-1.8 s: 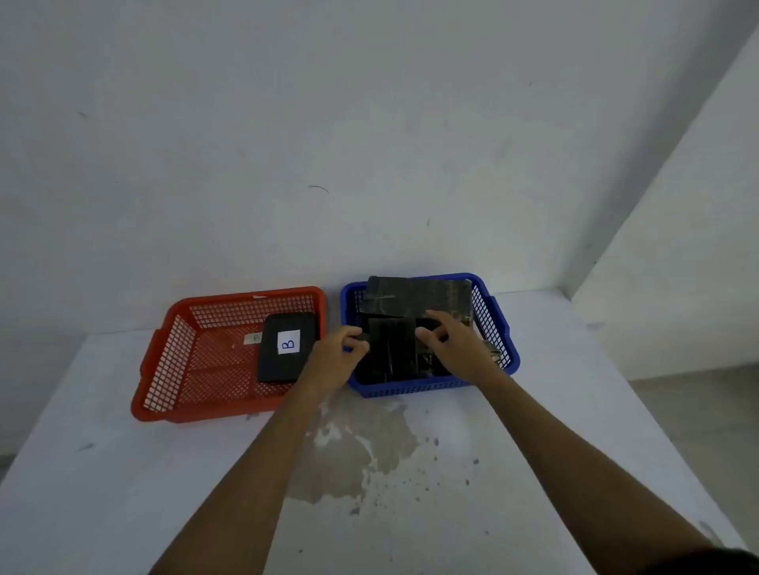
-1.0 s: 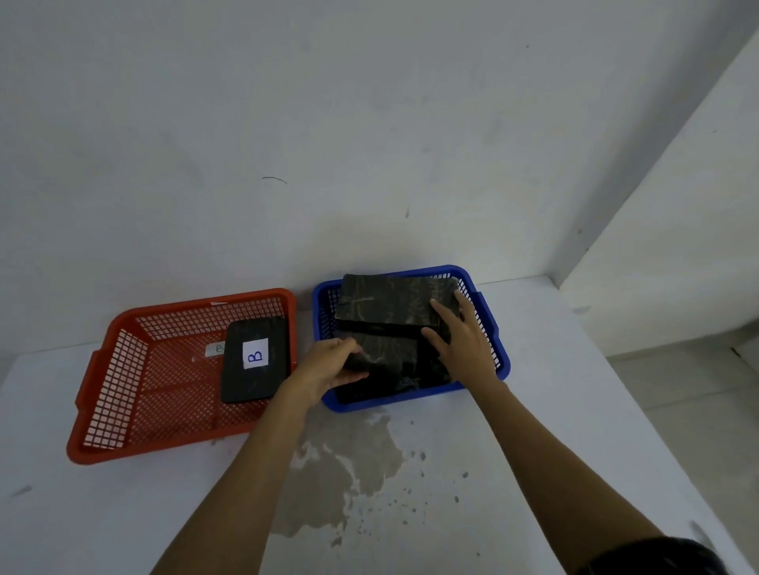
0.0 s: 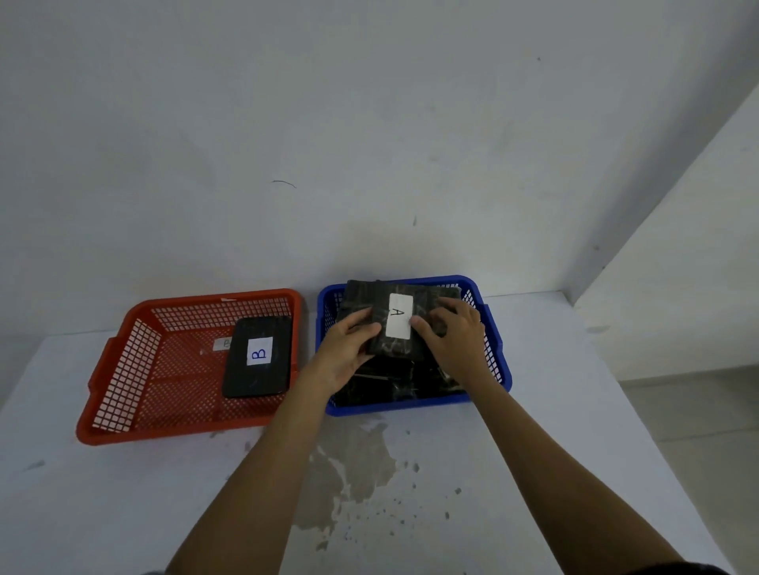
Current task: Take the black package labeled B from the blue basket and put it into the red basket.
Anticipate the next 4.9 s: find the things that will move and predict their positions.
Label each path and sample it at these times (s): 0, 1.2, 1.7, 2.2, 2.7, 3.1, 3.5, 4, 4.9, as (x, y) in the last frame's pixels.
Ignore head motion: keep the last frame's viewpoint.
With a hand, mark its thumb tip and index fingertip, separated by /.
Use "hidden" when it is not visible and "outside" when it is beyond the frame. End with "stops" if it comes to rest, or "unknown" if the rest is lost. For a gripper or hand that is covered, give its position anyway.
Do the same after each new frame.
large black box labeled A: (401, 296) (401, 296) (401, 296) (401, 296) (401, 296) (401, 296) (404, 312) (361, 318) (356, 320)
flat black package labeled A: (396, 320) (430, 301) (430, 301) (430, 301) (430, 301) (430, 301) (463, 302) (452, 308) hidden
long black package labeled B: hidden (374, 344) (284, 365) (170, 383) (165, 388) stops
left hand: (380, 328)/(382, 311) (352, 343)/(355, 335) (274, 371)/(278, 361) (168, 389)/(163, 387) (253, 357)/(252, 343) (364, 340)/(353, 293) (379, 338)/(360, 276) (335, 335)/(305, 276) (313, 304)/(317, 306)
right hand: (415, 318)/(424, 321) (415, 331)/(426, 314) (326, 352)/(334, 322) (310, 396)/(320, 366) (346, 374)/(356, 354) (397, 319)/(443, 291) (444, 317)/(479, 298) (437, 327)/(468, 302) (415, 317)/(421, 286)

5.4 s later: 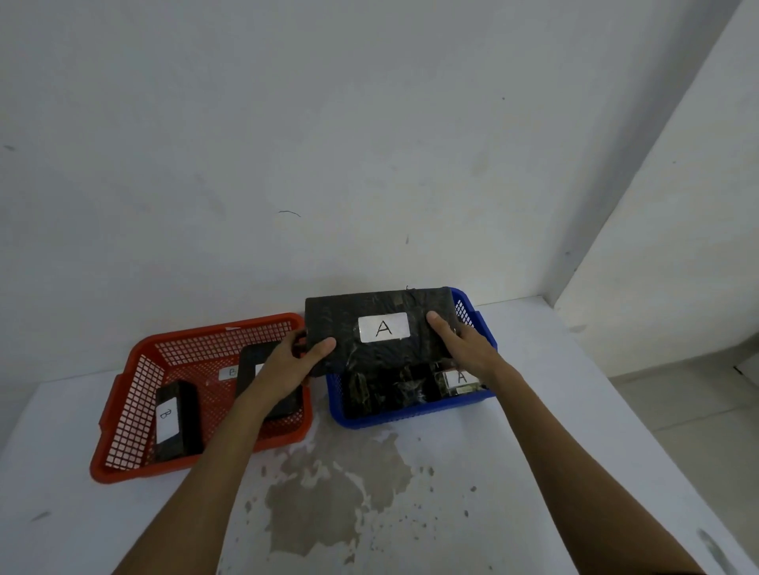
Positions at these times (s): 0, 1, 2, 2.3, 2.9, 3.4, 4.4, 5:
large black box labeled A: (382, 330) (440, 313) stops
small rectangular black package labeled B: hidden (373, 369) (377, 345) (393, 327) (379, 334) (262, 403) stops
left hand: (332, 339)/(318, 331) (399, 374)/(386, 358) (361, 342)/(361, 330) (369, 338)/(374, 338) (352, 339)/(354, 338) (244, 412)/(232, 411) (336, 397)/(324, 362) (336, 399)/(325, 363)
right hand: (429, 313)/(430, 329) (491, 309)/(501, 323) (399, 365)/(407, 329) (410, 337)/(410, 333) (425, 345)/(430, 331) (346, 430)/(353, 399) (353, 393)/(380, 362) (369, 388)/(387, 372)

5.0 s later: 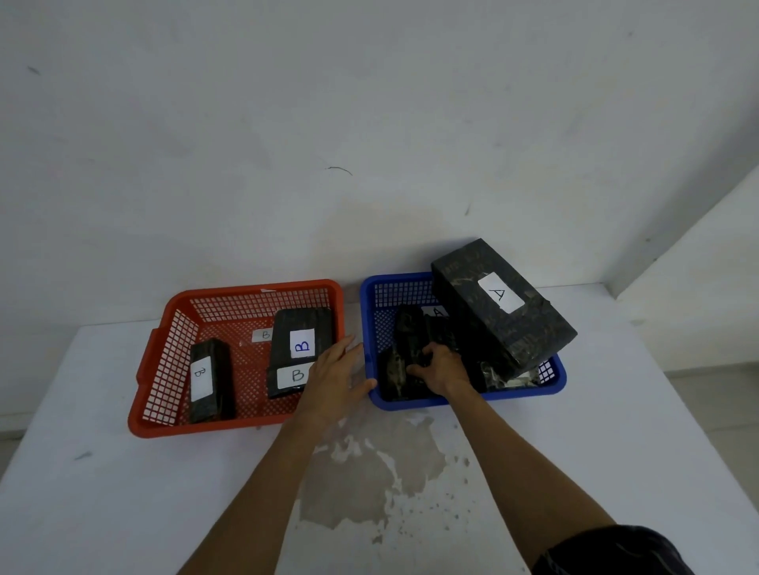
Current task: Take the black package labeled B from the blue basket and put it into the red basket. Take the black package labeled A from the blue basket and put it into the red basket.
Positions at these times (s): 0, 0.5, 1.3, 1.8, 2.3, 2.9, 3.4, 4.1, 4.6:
slim black package labeled B: (412, 338) (416, 345) (383, 374) (290, 324) (305, 328) stops
greenish-black package labeled A: (395, 371) (395, 371) (395, 371) (395, 371) (393, 377) (406, 354) (421, 353) (384, 330) (483, 332)
left hand: (374, 379)/(364, 339) (384, 350)/(374, 314) (367, 371)/(364, 373) (279, 340)/(278, 339) (293, 341)/(284, 337) (355, 349)/(356, 326) (388, 361)/(394, 322) (350, 313)/(356, 315) (383, 357)/(388, 352)
right hand: (407, 368)/(426, 352) (427, 336)/(414, 337) (399, 361)/(391, 352) (400, 356)/(403, 348) (392, 368)/(406, 357) (407, 345)/(410, 334) (414, 329)/(394, 325) (398, 310)/(382, 307) (505, 320)/(507, 316)

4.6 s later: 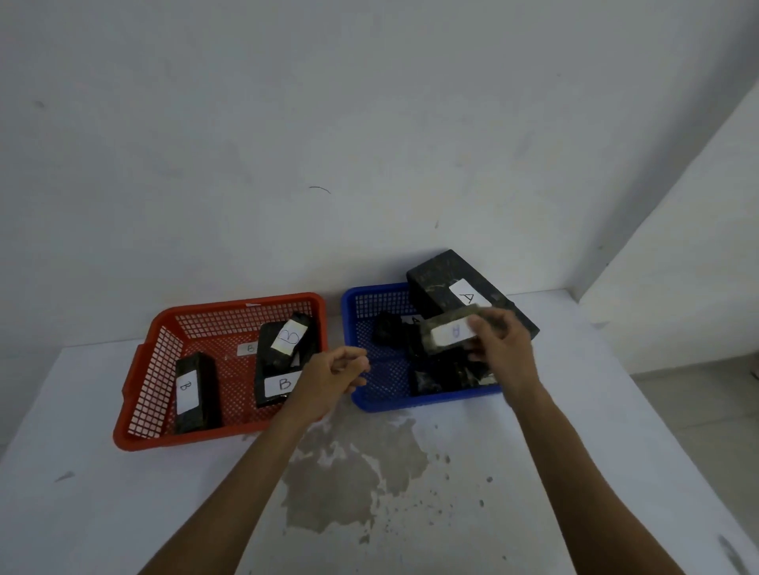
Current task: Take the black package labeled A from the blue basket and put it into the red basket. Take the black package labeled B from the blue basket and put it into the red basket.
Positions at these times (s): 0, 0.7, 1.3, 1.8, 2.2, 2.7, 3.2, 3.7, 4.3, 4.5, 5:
greenish-black package labeled A: (453, 331) (503, 325) stops
small black package labeled A: (428, 381) (428, 381) (425, 369) (399, 359) (385, 367) (368, 384) (469, 298) (477, 284) stops
left hand: (363, 358)/(368, 353) (419, 367)/(412, 358) (430, 375)/(421, 369) (390, 346)/(391, 344) (366, 357)/(371, 351) (358, 379)/(359, 369) (382, 381)/(383, 369) (393, 367)/(397, 362) (425, 347)/(415, 352) (416, 346)/(412, 354) (395, 325)/(396, 322)
right hand: (472, 318)/(474, 315) (493, 327)/(517, 310) (494, 326)/(515, 308) (404, 383)/(401, 333) (392, 365)/(396, 361) (373, 381)/(378, 379) (475, 299)/(483, 289) (471, 293)/(489, 275) (465, 311)/(487, 286) (466, 311)/(487, 286) (399, 367)/(405, 328)

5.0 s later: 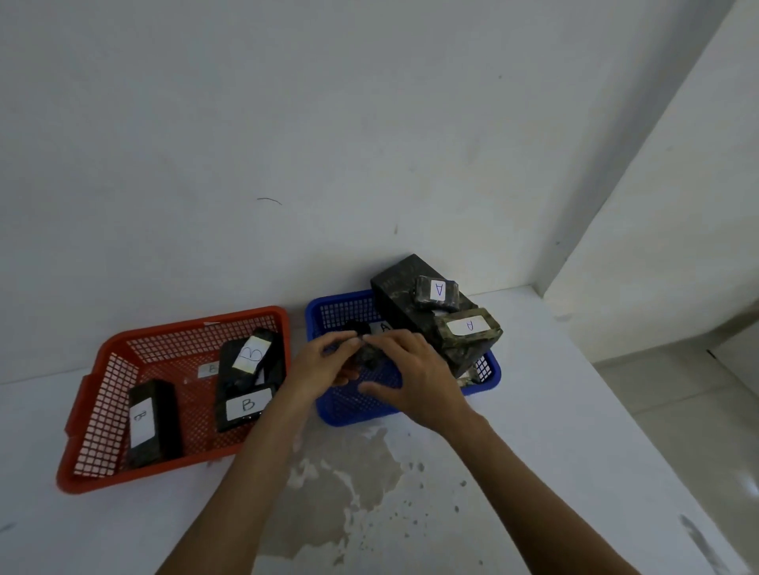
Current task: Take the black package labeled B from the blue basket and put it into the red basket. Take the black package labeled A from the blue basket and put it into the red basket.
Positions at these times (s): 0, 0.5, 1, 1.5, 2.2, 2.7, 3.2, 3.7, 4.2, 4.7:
square black package labeled B: (366, 353) (361, 363) (245, 388) (261, 389) stops
small rounded black package labeled B: (352, 328) (352, 328) (352, 328) (352, 328) (362, 334) (347, 356) (300, 391) (221, 413) (193, 436) (193, 436)
left hand: (358, 337)/(359, 333) (346, 355)/(349, 343) (234, 398)/(233, 395) (275, 370)/(257, 353) (320, 355)/(306, 332) (331, 349)/(328, 334) (289, 389)/(287, 382) (208, 413)/(203, 418) (265, 373)/(255, 358) (395, 334)/(388, 329)
right hand: (362, 380)/(368, 339) (370, 352)/(367, 345) (355, 388)/(364, 376) (347, 372)/(363, 360) (355, 340)/(361, 331) (362, 337)/(344, 353) (301, 382)/(300, 378) (327, 382)/(324, 380) (370, 355)/(367, 348) (415, 319)/(437, 274)

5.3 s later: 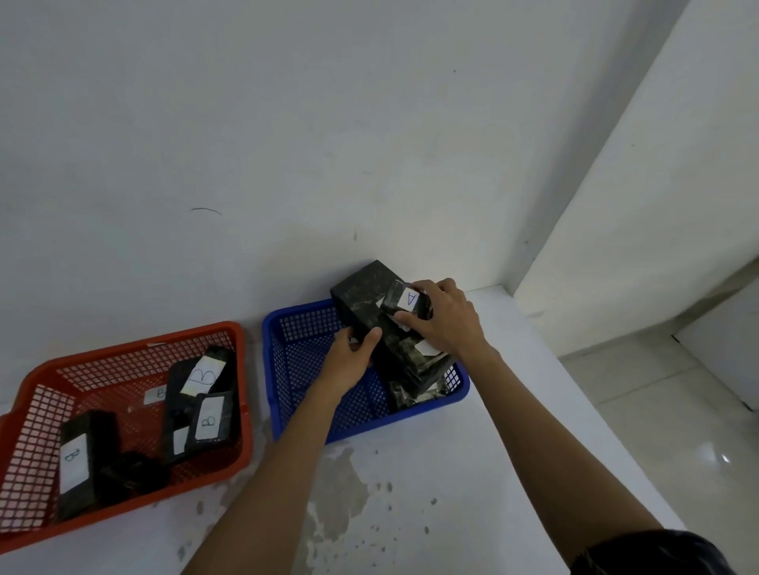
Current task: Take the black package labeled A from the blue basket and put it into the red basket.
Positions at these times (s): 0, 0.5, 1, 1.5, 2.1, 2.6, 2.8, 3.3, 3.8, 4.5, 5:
large black box labeled A: (389, 320) (389, 320) (389, 320) (389, 320) (389, 320) (389, 320) (389, 320) (389, 320) (393, 321) (354, 331) (327, 348)
greenish-black package labeled A: (427, 350) (435, 348) (409, 351) (310, 381) (303, 415) stops
small black package labeled A: (407, 300) (405, 303) (405, 303) (400, 302) (401, 303) (402, 303) (389, 302) (291, 357) (305, 368) hidden hidden
left hand: (379, 327)/(365, 326) (385, 333)/(362, 330) (388, 363)/(389, 364) (294, 385)/(290, 380) (307, 382)/(302, 374) (308, 372)/(312, 363) (314, 354)/(316, 348) (296, 342)/(290, 338) (300, 348)/(299, 345) (328, 343)/(321, 330) (319, 351)/(313, 343)
right hand: (397, 312)/(415, 286) (443, 332)/(454, 321) (426, 330)/(429, 319) (396, 313)/(411, 289) (393, 320)/(412, 288) (394, 320)/(411, 288) (384, 320)/(398, 288) (382, 337)/(410, 289) (399, 368)/(434, 309) (351, 376)/(403, 327) (353, 366)/(385, 334)

